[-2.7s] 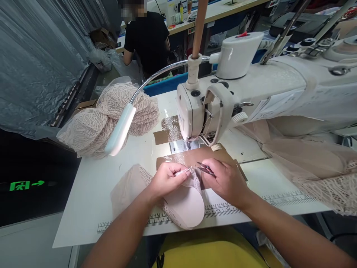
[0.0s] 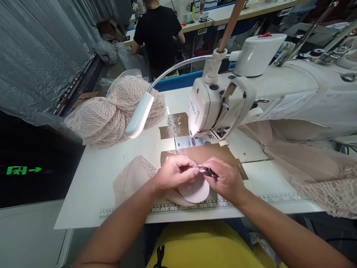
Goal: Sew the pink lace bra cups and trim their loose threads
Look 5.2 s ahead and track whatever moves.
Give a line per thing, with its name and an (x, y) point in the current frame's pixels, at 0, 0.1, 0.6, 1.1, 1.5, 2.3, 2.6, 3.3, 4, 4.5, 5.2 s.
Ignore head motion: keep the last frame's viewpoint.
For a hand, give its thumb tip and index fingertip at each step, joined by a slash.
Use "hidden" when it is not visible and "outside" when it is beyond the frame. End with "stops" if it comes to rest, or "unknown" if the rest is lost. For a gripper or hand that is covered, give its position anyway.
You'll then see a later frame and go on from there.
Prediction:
pink lace bra cup with oval pad: (191, 190) (191, 190) (193, 191) (190, 186) (188, 180) (206, 185) (205, 187) (228, 196) (230, 193) (234, 196) (234, 196)
pink lace bra cup with oval pad: (132, 177) (132, 177) (132, 177) (132, 177) (132, 177) (132, 177) (124, 202) (155, 201) (174, 189) (186, 183) (184, 183)
black thread snips: (209, 172) (209, 172) (209, 171) (209, 169) (214, 164) (261, 202) (255, 184) (234, 179) (209, 156) (204, 160) (204, 164)
left hand: (200, 173)/(199, 175) (200, 178)/(197, 180) (203, 175)/(199, 175) (192, 160)/(189, 165) (177, 146)/(175, 151) (137, 153)/(139, 144) (125, 184)/(121, 171) (156, 184)/(159, 173) (176, 173)/(179, 164) (187, 168)/(185, 164) (183, 165)/(182, 158)
right hand: (204, 169)/(201, 171) (205, 169)/(202, 171) (204, 168)/(203, 170) (206, 167)/(203, 168) (210, 163)/(206, 161) (247, 203)/(236, 191) (239, 185)/(235, 181) (224, 183)/(229, 188) (205, 156)/(210, 161) (195, 161)/(197, 166) (194, 163)/(186, 161)

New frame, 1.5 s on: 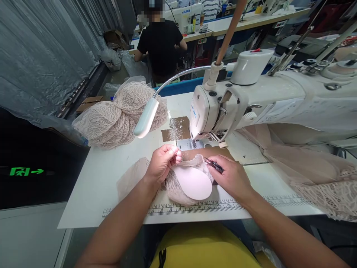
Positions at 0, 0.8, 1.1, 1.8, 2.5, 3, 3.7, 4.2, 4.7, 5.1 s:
pink lace bra cup with oval pad: (190, 181) (207, 186) (206, 189) (229, 197) (230, 194) (233, 196) (233, 196) (233, 196) (233, 196) (230, 192)
pink lace bra cup with oval pad: (133, 177) (133, 177) (128, 201) (159, 197) (175, 187) (187, 184) (186, 185) (186, 187) (186, 192) (187, 194)
black thread snips: (215, 165) (261, 203) (254, 185) (234, 180) (210, 157) (205, 161) (205, 165) (194, 160) (198, 163) (191, 164)
left hand: (179, 147)/(177, 152) (142, 153)/(143, 145) (128, 184)/(124, 172) (159, 184)/(161, 173) (178, 173)/(181, 165) (188, 169)/(187, 165) (185, 166)/(184, 160) (190, 165)/(194, 165) (193, 167)/(189, 174) (175, 189)/(173, 188)
right hand: (210, 165)/(206, 162) (247, 204)/(236, 193) (239, 186)/(235, 183) (224, 184)/(229, 189) (206, 157)/(211, 163) (196, 163)/(198, 168) (195, 164)/(188, 162) (198, 161)/(191, 158) (195, 163)/(193, 165) (226, 173)/(223, 163)

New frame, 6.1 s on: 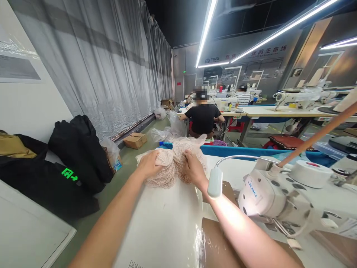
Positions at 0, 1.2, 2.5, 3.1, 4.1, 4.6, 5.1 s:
left hand: (160, 162)/(160, 152) outside outside/(219, 265) outside outside outside outside/(180, 243)
right hand: (186, 160)/(180, 154) outside outside outside outside outside outside

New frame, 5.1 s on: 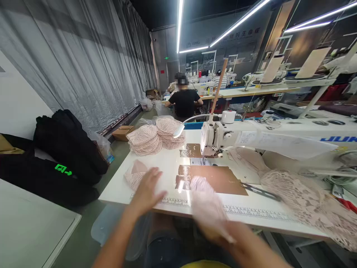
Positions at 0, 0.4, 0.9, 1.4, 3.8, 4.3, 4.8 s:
pink lace bra cup with mesh lining: (208, 205) (207, 215) hidden hidden hidden hidden (265, 188)
left hand: (164, 192)/(162, 173) (173, 203)/(179, 202) (261, 186)/(262, 181) (252, 177)/(250, 172) unknown
right hand: (216, 238)/(212, 229) (232, 210)/(229, 213) (225, 198)/(217, 188) (220, 187)/(214, 180) unknown

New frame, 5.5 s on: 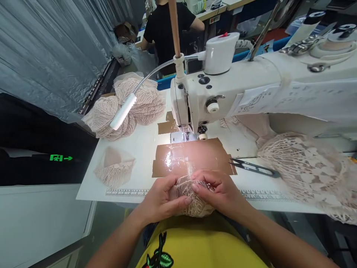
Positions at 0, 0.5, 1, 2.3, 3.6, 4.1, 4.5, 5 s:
pink lace bra cup with mesh lining: (194, 198) (184, 198) (186, 198) (175, 156) (173, 144) (158, 147) (120, 164) (120, 164)
pink lace bra cup with mesh lining: (114, 168) (114, 168) (114, 168) (114, 168) (114, 168) (114, 168) (114, 172) (172, 215)
left hand: (189, 199)/(186, 192) (173, 184)/(174, 188) (176, 181)/(177, 184) (185, 153)/(184, 158) (181, 143)/(186, 136) (165, 150)/(162, 138) (90, 170)/(92, 173) (139, 177)/(147, 170)
right hand: (194, 184)/(198, 193) (179, 182)/(183, 188) (179, 177)/(184, 182) (194, 153)/(191, 157) (198, 148)/(188, 145) (194, 149)/(188, 145) (190, 153)/(186, 147) (158, 210)/(154, 189)

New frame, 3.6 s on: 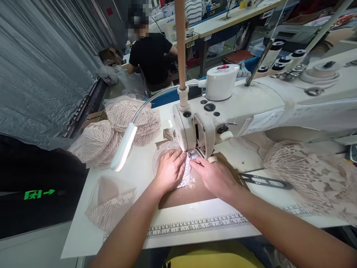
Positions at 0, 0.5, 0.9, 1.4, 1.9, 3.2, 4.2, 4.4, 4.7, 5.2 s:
pink lace bra cup with mesh lining: (174, 164) (159, 170) (117, 199) stops
pink lace bra cup with mesh lining: (110, 205) (110, 205) (108, 214) outside (215, 224) (190, 239) (192, 267) (200, 267) (196, 267) (193, 250)
left hand: (185, 164)/(187, 154) (169, 175)/(163, 161) (79, 217)/(81, 220) (148, 223)/(155, 209) (160, 259)/(148, 209) (168, 258)/(167, 234) (163, 249)/(166, 262) (157, 266)/(165, 258) (159, 242)/(164, 244) outside/(191, 255)
right hand: (203, 167)/(192, 164) (199, 169)/(191, 165) (197, 175)/(190, 167) outside/(167, 235) (204, 267)/(204, 257) (206, 267)/(191, 213) outside (206, 267)/(217, 254) outside/(208, 258) (204, 248)/(208, 247)

